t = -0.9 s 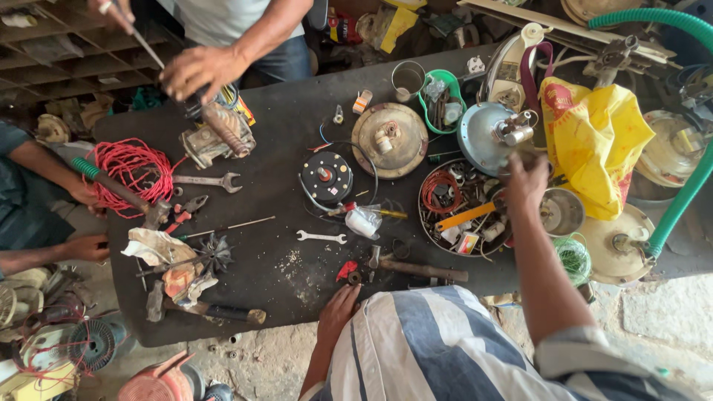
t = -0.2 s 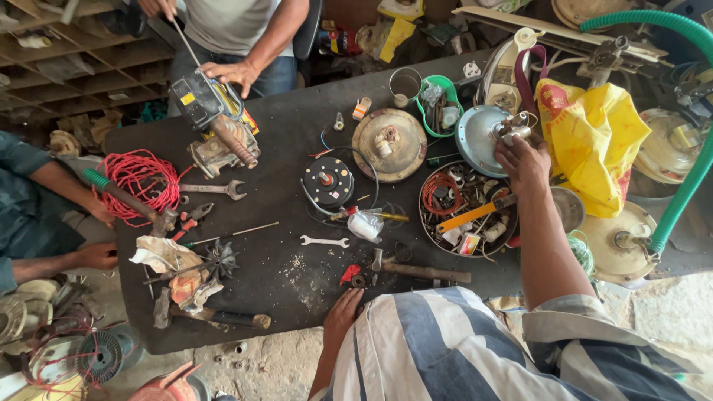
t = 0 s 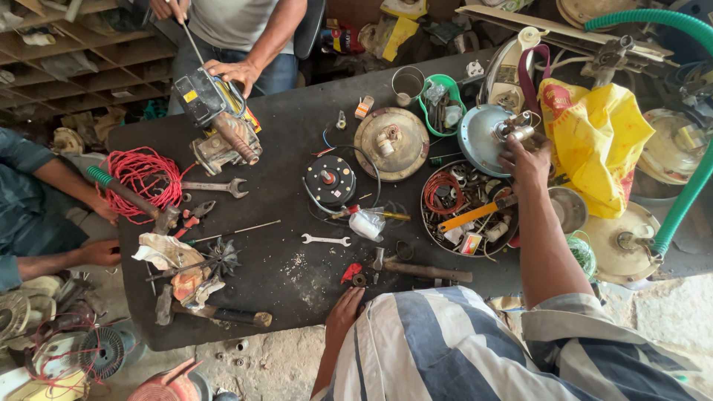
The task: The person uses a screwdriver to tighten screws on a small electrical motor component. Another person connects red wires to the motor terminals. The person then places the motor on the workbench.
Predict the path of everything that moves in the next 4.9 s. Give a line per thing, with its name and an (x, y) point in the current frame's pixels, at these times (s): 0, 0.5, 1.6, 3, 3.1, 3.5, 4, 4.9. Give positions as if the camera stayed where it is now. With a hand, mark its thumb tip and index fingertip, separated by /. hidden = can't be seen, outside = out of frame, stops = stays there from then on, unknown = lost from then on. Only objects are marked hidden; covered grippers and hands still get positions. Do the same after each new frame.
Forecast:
wooden-handled hammer: (419, 270) (419, 270) (419, 270) (413, 258) (413, 258) (454, 219) (470, 215) hidden
heavy hammer with black-taped handle: (216, 314) (216, 314) (216, 314) (216, 314) (216, 314) (231, 306) (234, 304) (239, 301)
left hand: (363, 310)/(363, 288) (364, 310)/(363, 287) (367, 312)/(364, 286) (356, 309)/(331, 287) (353, 314)/(325, 297) (292, 303)/(263, 322) (287, 295)/(251, 314) (331, 351)/(322, 347)
right hand: (511, 137)/(530, 133) (511, 138)/(528, 124) (511, 146)/(552, 125) (436, 274)/(407, 247) (434, 274)/(404, 248) (460, 236)/(453, 211) (461, 220)/(453, 202) (347, 176)/(349, 165)

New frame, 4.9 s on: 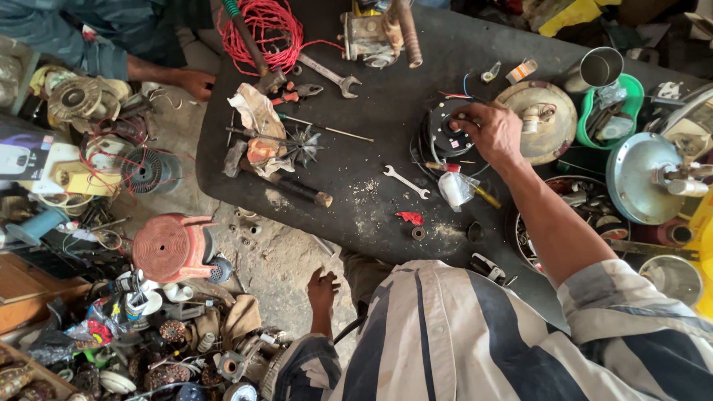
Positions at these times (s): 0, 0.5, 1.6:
left hand: (333, 271)/(325, 263) (344, 283)/(336, 277) (354, 282)/(347, 276)
right hand: (452, 123)/(459, 113) (463, 125)/(455, 116) (459, 116)/(493, 113)

